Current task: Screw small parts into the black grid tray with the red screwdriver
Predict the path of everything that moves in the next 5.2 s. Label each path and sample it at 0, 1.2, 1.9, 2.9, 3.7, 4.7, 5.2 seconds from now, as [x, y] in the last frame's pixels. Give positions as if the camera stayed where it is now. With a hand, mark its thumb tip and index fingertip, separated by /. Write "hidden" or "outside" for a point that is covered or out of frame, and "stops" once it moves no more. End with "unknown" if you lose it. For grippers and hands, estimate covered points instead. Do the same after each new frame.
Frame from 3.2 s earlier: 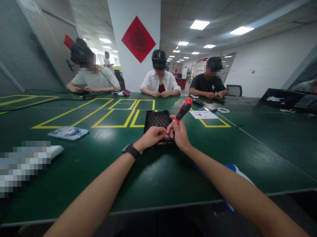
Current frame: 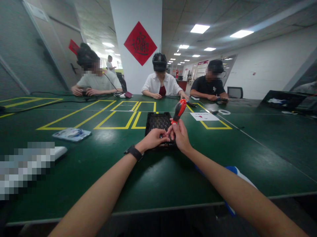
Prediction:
red and black screwdriver: [175, 120] [175, 118] [174, 120] [177, 120] [139, 124] stops
black grid tray: [160, 128] [160, 128] [160, 128] [160, 128] [160, 128] [218, 126] [235, 138]
left hand: [171, 140]/[168, 141] [170, 137]/[168, 137] [170, 138]/[168, 139] [175, 134]/[175, 134] [136, 130]/[135, 131] [141, 129]/[139, 133] [141, 129]/[139, 133]
right hand: [176, 123]/[171, 120] [175, 122]/[172, 118] [176, 123]/[171, 120] [179, 123]/[177, 118] [183, 126]/[186, 129] [232, 125]/[233, 126] [252, 135]/[251, 137]

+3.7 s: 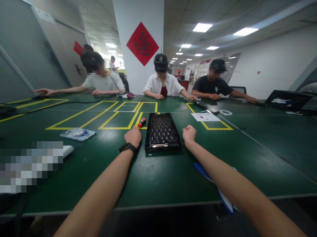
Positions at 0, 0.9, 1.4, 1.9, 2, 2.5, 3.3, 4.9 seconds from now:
black grid tray: [162, 130] [218, 128] [235, 140] stops
small brass and silver metal part: [158, 145] [158, 145] [158, 145] [258, 159] [256, 159] [257, 160] [259, 160] [262, 159]
right hand: [183, 128]/[186, 130] [231, 126]/[233, 127] [252, 137]/[251, 138] [247, 153]/[248, 154] [247, 154]/[247, 156] [245, 154]/[254, 160] [245, 154]/[256, 160] [246, 153]/[253, 158]

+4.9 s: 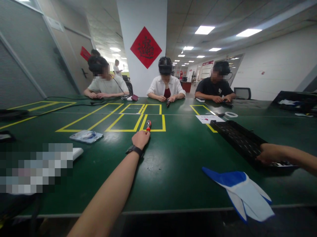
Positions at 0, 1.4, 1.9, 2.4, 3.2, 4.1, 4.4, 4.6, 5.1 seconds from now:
small brass and silver metal part: [275, 164] [275, 164] [273, 165] [274, 165] hidden [270, 163] stops

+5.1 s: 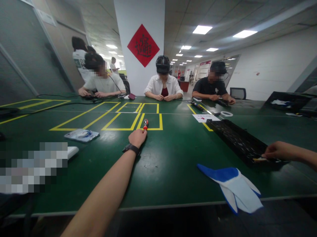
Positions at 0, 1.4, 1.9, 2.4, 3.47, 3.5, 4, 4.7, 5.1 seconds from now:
red and black screwdriver: [145, 128] [144, 129] [145, 128] [145, 128] [143, 117] [144, 116] [180, 121] [184, 131] hidden
black grid tray: [237, 141] [237, 141] [237, 141] [240, 141] [164, 134] stops
small brass and silver metal part: [261, 159] [257, 159] [236, 138] [159, 133] stops
left hand: [146, 131]/[144, 135] [146, 131]/[144, 135] [146, 131]/[144, 135] [148, 131]/[145, 136] [146, 123]/[145, 127] [147, 122]/[146, 127] [156, 123]/[156, 128] [149, 131]/[152, 126] [150, 129]/[151, 124]
right hand: [263, 154]/[268, 156] [260, 157]/[260, 160] [241, 137]/[240, 134] [252, 136]/[253, 140] [175, 128]/[177, 131] [174, 127]/[177, 129] [181, 113]/[178, 118] [182, 132]/[185, 130] [177, 125]/[179, 127]

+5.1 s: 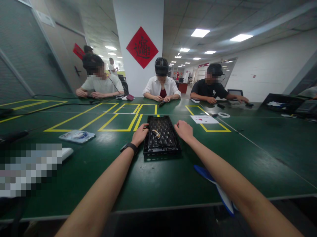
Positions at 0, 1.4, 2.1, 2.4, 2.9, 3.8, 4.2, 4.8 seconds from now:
small brass and silver metal part: [157, 134] [182, 134] [210, 150] [204, 156] [169, 138] [156, 146] stops
right hand: [174, 126]/[176, 127] [184, 135]/[183, 136] [214, 153]/[212, 156] [210, 158]/[208, 160] [172, 140]/[171, 139] [159, 146]/[158, 146] stops

